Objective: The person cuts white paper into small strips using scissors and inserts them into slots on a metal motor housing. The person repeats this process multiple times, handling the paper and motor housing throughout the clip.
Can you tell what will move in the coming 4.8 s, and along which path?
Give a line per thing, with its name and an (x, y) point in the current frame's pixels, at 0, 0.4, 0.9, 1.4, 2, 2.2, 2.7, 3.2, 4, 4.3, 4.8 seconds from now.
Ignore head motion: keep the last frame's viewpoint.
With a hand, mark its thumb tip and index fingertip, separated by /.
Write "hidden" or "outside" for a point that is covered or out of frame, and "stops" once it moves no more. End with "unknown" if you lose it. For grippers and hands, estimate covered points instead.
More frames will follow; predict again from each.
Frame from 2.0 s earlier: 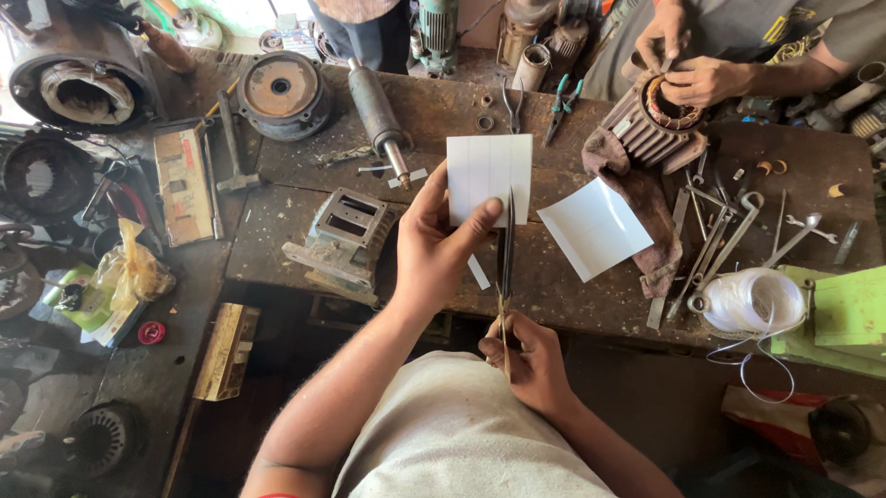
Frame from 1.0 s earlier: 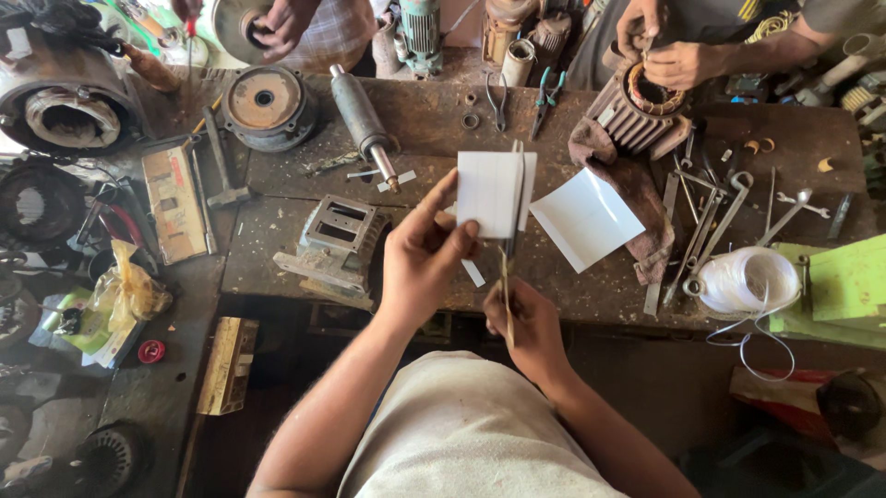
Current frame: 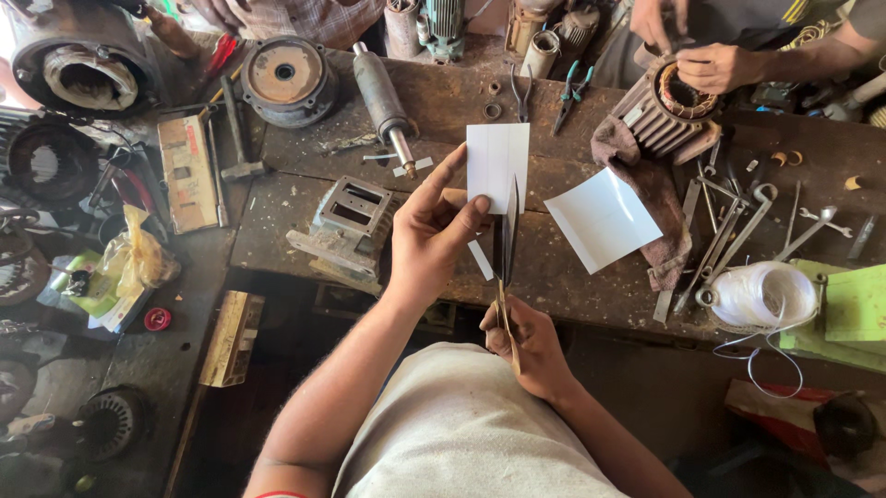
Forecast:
brass-handled scissors: (503, 277) (503, 276) (516, 264) (508, 257) (498, 276) (494, 278) (496, 273) (511, 269) (537, 277) (578, 280) (578, 281)
small white paper piece: (497, 166) (500, 168) (515, 195) (502, 198) (483, 172) (493, 168) (495, 170) (509, 200) (458, 243) hidden hidden
white paper strip: (480, 259) (480, 259) (480, 259) (480, 259) (480, 259) (480, 259) (480, 259) (480, 259) (480, 259) (495, 267) (551, 312)
left hand: (483, 204)/(464, 148) (486, 207)/(467, 151) (502, 234)/(487, 178) (487, 220)/(487, 201) (469, 197)/(470, 189) (480, 200)/(472, 158) (484, 204)/(472, 155) (501, 230)/(496, 187) (460, 262)/(450, 253) (481, 278)/(481, 259) (523, 298)/(515, 286)
right hand: (489, 329)/(487, 329) (482, 331)/(489, 337) (495, 316)/(497, 323) (493, 300)/(492, 308) (494, 323)/(485, 322) (485, 330)/(481, 328) (481, 327)/(491, 332) (493, 320)/(497, 325) (529, 314)/(546, 317) (567, 303)/(587, 295) (548, 264)/(554, 255)

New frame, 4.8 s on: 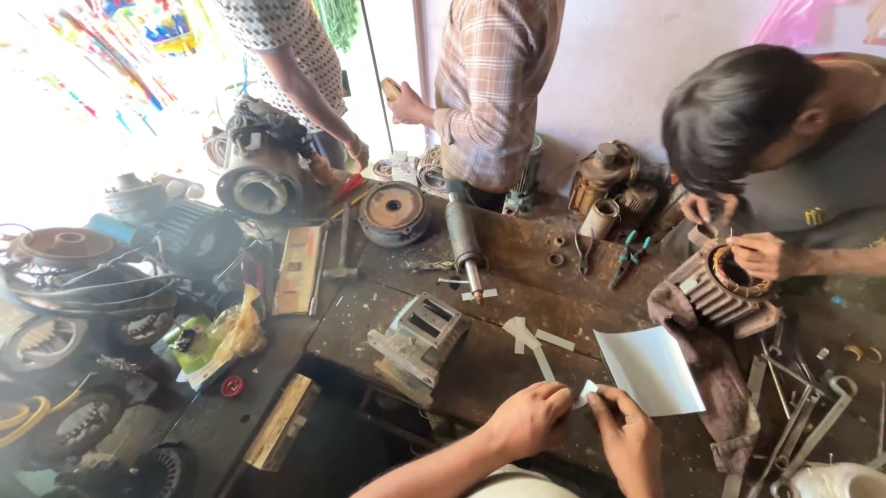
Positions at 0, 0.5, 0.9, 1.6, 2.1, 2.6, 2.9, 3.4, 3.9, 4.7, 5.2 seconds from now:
brass-handled scissors: (625, 426) (624, 424) (624, 424) (624, 424) (624, 424) (624, 424) (624, 424) (624, 424) (624, 424) (603, 418) (552, 391)
white paper strip: (586, 393) (535, 402) (481, 386) (425, 364) (371, 341) (386, 335) (366, 319) (389, 328) (405, 337) (469, 325) (500, 329)
left hand: (566, 424)/(559, 409) (544, 424)/(545, 403) (533, 406)/(521, 399) (508, 391)/(508, 383) (474, 391)/(474, 379) (467, 397)/(476, 377) (467, 389)/(467, 379) (481, 388)/(479, 383) (479, 412)/(479, 399) (493, 418)/(503, 403) (519, 420)/(537, 396)
right hand: (593, 396)/(601, 389) (563, 416)/(570, 394) (549, 418)/(552, 405) (536, 403)/(538, 396) (505, 401)/(508, 394) (508, 401)/(517, 388) (491, 403)/(493, 392) (503, 401)/(507, 397) (497, 425)/(501, 417) (614, 439)/(601, 418) (548, 394)/(558, 394)

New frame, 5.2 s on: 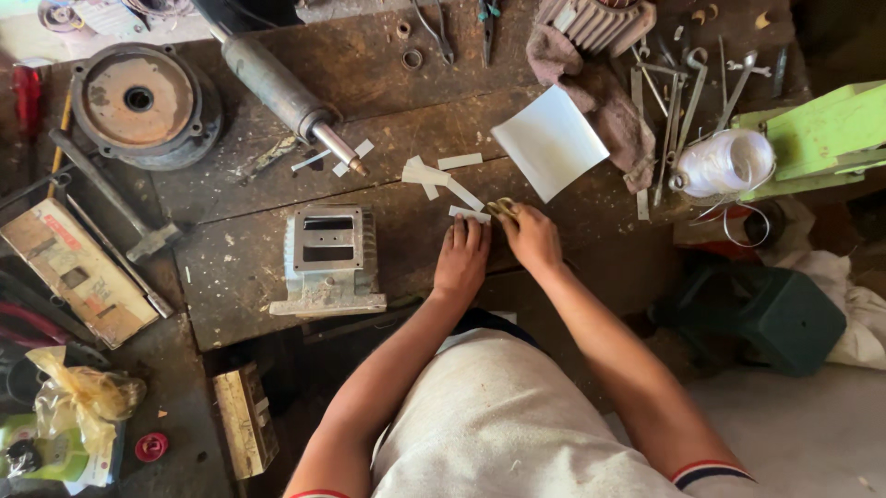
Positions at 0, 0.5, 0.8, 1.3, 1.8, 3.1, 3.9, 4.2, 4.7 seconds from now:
brass-handled scissors: (507, 213) (505, 208) (494, 220) (499, 215) (516, 199) (474, 179) (478, 189) (464, 207) (460, 185)
white paper strip: (469, 214) (467, 208) (465, 212) (478, 221) (495, 231) (445, 210) (443, 217) (437, 209) (419, 216)
left hand: (480, 251)/(485, 220) (478, 247)/(485, 216) (477, 249)/(480, 224) (467, 246)/(474, 227) (488, 213)/(478, 213) (465, 234)/(460, 206) (460, 242)/(459, 210) (457, 238)/(455, 209) (448, 225)/(451, 207)
right hand: (500, 215)/(508, 209) (497, 209)/(501, 203) (504, 220)/(502, 213) (485, 220)/(485, 213) (492, 210)/(494, 200) (469, 184)/(470, 172) (472, 197)/(472, 185) (468, 202)/(467, 196) (472, 197)/(474, 176)

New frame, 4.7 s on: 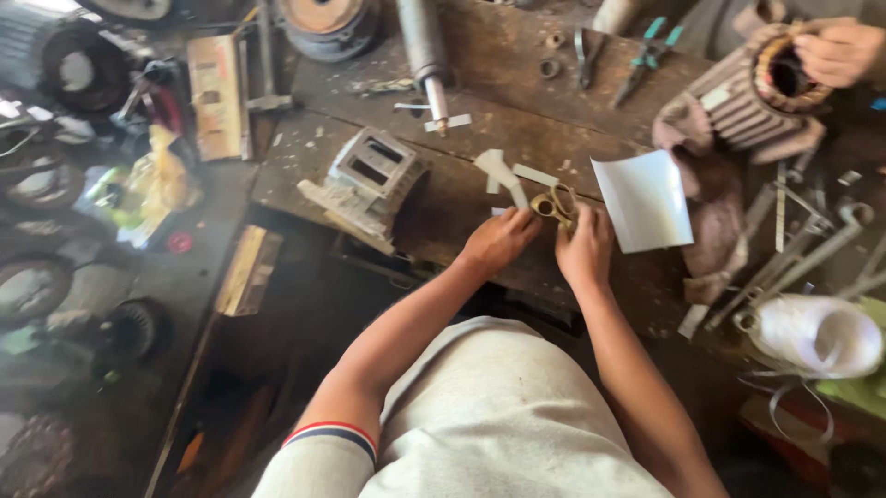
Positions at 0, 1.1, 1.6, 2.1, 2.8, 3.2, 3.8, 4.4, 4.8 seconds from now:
brass-handled scissors: (559, 210) (573, 224) stops
white paper strip: (503, 212) (426, 212) (419, 213) (425, 209) (421, 209) hidden hidden hidden hidden
gray metal motor housing: (367, 184) (385, 181) (385, 179) (386, 181) (390, 184) (391, 185) (388, 195) (455, 196) (469, 195)
left hand: (523, 235)/(536, 222) (358, 168)/(345, 141) (358, 167)/(352, 147) (358, 166)/(352, 146) (361, 169)/(355, 149) (364, 170)/(358, 148) (363, 185)/(342, 163) (362, 217)/(365, 205) (371, 205)/(377, 203)
right hand: (559, 224)/(572, 206) (415, 212)/(420, 205) (413, 207)/(418, 200) (416, 212)/(423, 198) (415, 216)/(423, 198) (415, 213)/(420, 207) (439, 191)/(423, 200) (491, 195)/(484, 188) (498, 202)/(496, 195)

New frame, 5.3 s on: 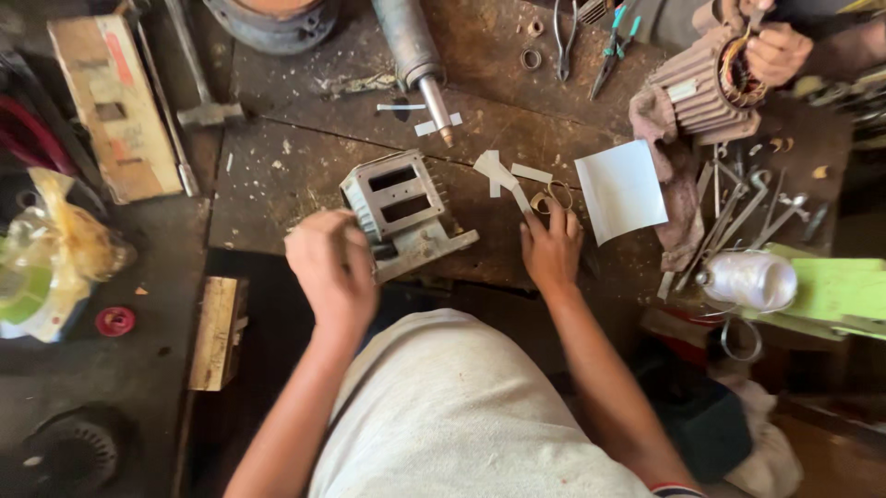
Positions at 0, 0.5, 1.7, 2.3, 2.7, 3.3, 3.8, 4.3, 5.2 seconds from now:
brass-handled scissors: (561, 210) (561, 210) (561, 210) (561, 210) (561, 210) (561, 210) (561, 210) (561, 210) (586, 186)
white paper strip: (522, 201) (546, 245) (629, 309) (638, 299) (619, 281) (586, 284) (559, 287) (571, 264) (530, 196)
gray metal motor housing: (397, 212) (423, 198) (432, 185) stops
left hand: (360, 231)/(353, 220) (523, 234)/(505, 232) (640, 303)/(643, 298) (659, 311)/(651, 300) (641, 309)/(651, 291) (599, 283)/(602, 271) (587, 278)/(587, 272) (593, 258)/(590, 251) (535, 233)/(545, 206)
right hand: (522, 229)/(527, 210) (557, 280)/(559, 269) (655, 307)/(663, 300) (648, 295)/(656, 285) (623, 277)/(630, 271) (587, 269)/(594, 258) (575, 272)/(583, 267) (580, 253)/(583, 244) (587, 194)/(597, 182)

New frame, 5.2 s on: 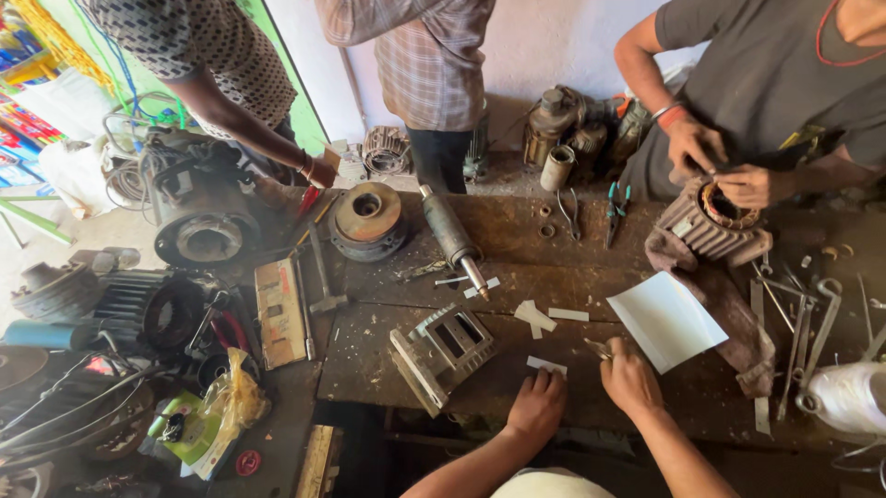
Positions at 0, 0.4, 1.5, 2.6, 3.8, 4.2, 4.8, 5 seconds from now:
brass-handled scissors: (604, 351) (579, 380) (603, 379) (630, 407) (604, 390) (601, 394) (614, 373) (614, 373)
white paper strip: (547, 367) (546, 365) (561, 378) (587, 406) (568, 383) (563, 389) (542, 379) (535, 376)
left hand: (557, 403)/(560, 375) (557, 400)/(560, 378) (568, 416)/(576, 389) (586, 406)/(578, 396) (573, 424)/(584, 395) (578, 424)/(584, 409) (553, 403)/(560, 395) (557, 403)/(568, 390)
right hand: (605, 358)/(613, 345) (581, 382)/(584, 375) (594, 384)/(600, 371) (595, 394)/(597, 391) (599, 391)/(607, 387) (603, 395)/(610, 392) (600, 391)/(605, 383) (594, 400)/(598, 391)

